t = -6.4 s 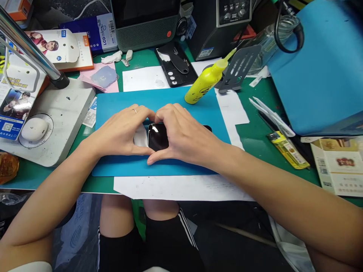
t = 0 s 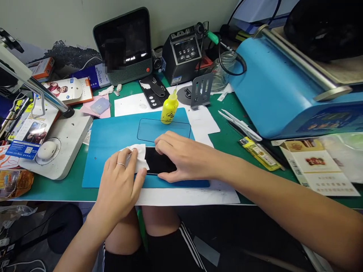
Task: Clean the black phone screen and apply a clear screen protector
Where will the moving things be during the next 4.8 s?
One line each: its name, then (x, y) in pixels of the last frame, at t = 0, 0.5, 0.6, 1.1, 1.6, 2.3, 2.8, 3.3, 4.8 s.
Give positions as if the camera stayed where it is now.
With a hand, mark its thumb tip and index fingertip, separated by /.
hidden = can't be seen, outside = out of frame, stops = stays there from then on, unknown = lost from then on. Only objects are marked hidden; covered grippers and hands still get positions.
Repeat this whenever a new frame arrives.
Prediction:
white cleaning wipe: (137, 156) (131, 168) (128, 165) (147, 170) (137, 171) (140, 172) (131, 172) (153, 171) (120, 172)
black smartphone: (156, 161) (149, 170) (148, 169) (145, 170) stops
left hand: (143, 168)/(138, 150) (149, 193)/(142, 163) (149, 191)/(138, 159) (171, 203)/(158, 169) (149, 198)/(154, 174) (148, 199)/(157, 177) (142, 197)/(150, 174) (167, 202)/(165, 172) (130, 197)/(131, 172)
right hand: (160, 172)/(160, 160) (151, 183)/(152, 167) (150, 180)/(152, 164) (158, 147)/(150, 146) (154, 153)/(153, 151) (154, 157)/(154, 152) (156, 157)/(152, 152) (175, 164)/(151, 152) (173, 161)/(147, 151)

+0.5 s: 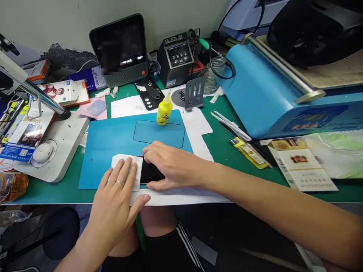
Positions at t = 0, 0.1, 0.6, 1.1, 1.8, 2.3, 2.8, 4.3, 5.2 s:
white cleaning wipe: (128, 169) (125, 167) (143, 171) (134, 172) (137, 173) (128, 174) (149, 172) (118, 173) (115, 169)
left hand: (146, 194)/(138, 164) (146, 191)/(135, 160) (167, 203)/(155, 169) (146, 198)/(150, 175) (145, 200)/(154, 178) (139, 198)/(147, 175) (164, 202)/(161, 172) (127, 199)/(128, 173) (124, 197)/(126, 172)
right hand: (147, 183)/(148, 168) (146, 181)/(149, 165) (154, 149)/(146, 147) (150, 154)/(149, 152) (150, 158)/(151, 153) (152, 158)/(148, 153) (169, 164)/(147, 153) (168, 161)/(143, 152) (169, 160)/(144, 151)

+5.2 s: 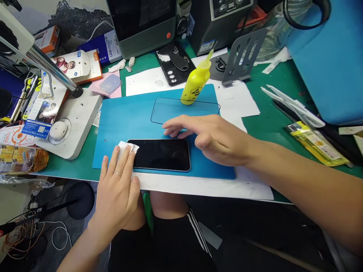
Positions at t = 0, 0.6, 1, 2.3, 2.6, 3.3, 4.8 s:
white cleaning wipe: (127, 150) (128, 152) (138, 161) (171, 151) (146, 146) (167, 146) (139, 159)
left hand: (136, 179)/(138, 154) (134, 181)/(140, 156) (140, 185)/(147, 159) (217, 193)/(188, 149) (185, 176)/(163, 142) (215, 180)/(183, 143) (163, 172)/(149, 149)
right hand: (201, 141)/(161, 132) (199, 140)/(160, 131) (200, 136)/(160, 131) (211, 126)/(165, 132) (211, 125)/(165, 132) (216, 122)/(167, 129) (218, 116)/(166, 128)

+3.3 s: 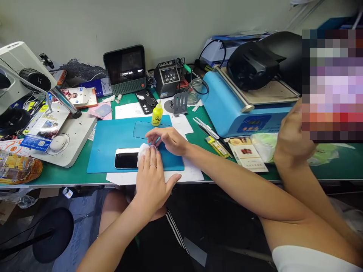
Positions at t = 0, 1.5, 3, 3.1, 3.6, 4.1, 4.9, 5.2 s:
white cleaning wipe: (146, 153) (129, 161) (152, 155) (150, 158) (149, 159) (135, 156) (126, 161) (128, 154)
black smartphone: (135, 159) (135, 159) (135, 159) (135, 159) (135, 159) (135, 159) (140, 157) (142, 157)
left hand: (176, 173)/(156, 151) (144, 169)/(135, 155) (173, 175)/(157, 155) (170, 176)/(157, 156) (167, 173)/(158, 154) (154, 171)/(145, 151) (143, 179)/(136, 158) (145, 174)/(136, 153)
right hand: (164, 134)/(146, 141) (164, 131)/(145, 140) (166, 132)/(147, 142) (166, 132)/(147, 142) (168, 129)/(151, 138) (170, 114)/(170, 124) (154, 171)/(141, 144) (154, 173)/(140, 144)

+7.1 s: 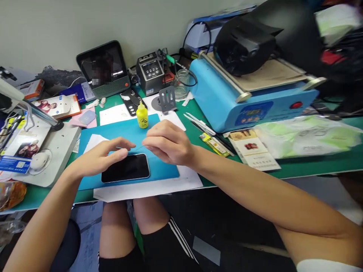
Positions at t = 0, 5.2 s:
clear screen protector with black border: (136, 146) (132, 173)
left hand: (131, 152)/(135, 150) (114, 185)/(111, 173)
right hand: (147, 145)/(141, 148) (149, 178)/(137, 166)

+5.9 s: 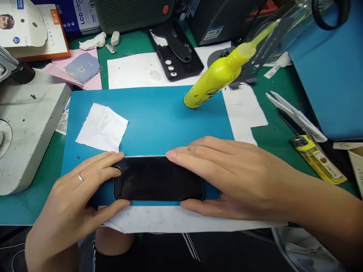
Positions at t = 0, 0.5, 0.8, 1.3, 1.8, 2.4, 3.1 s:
clear screen protector with black border: (158, 178) (158, 184) (157, 186) (156, 185) (158, 179) (157, 178) (160, 182)
left hand: (124, 197)/(121, 177) (127, 201)/(119, 167) (127, 203)/(122, 170) (128, 204)/(121, 170) (122, 196)/(125, 176) (123, 195)/(125, 172) (126, 199)/(125, 161)
right hand: (178, 192)/(165, 158) (180, 199)/(165, 164) (182, 198)/(175, 176) (180, 197)/(173, 181) (186, 218)/(174, 170) (188, 202)/(173, 165) (219, 193)/(178, 148)

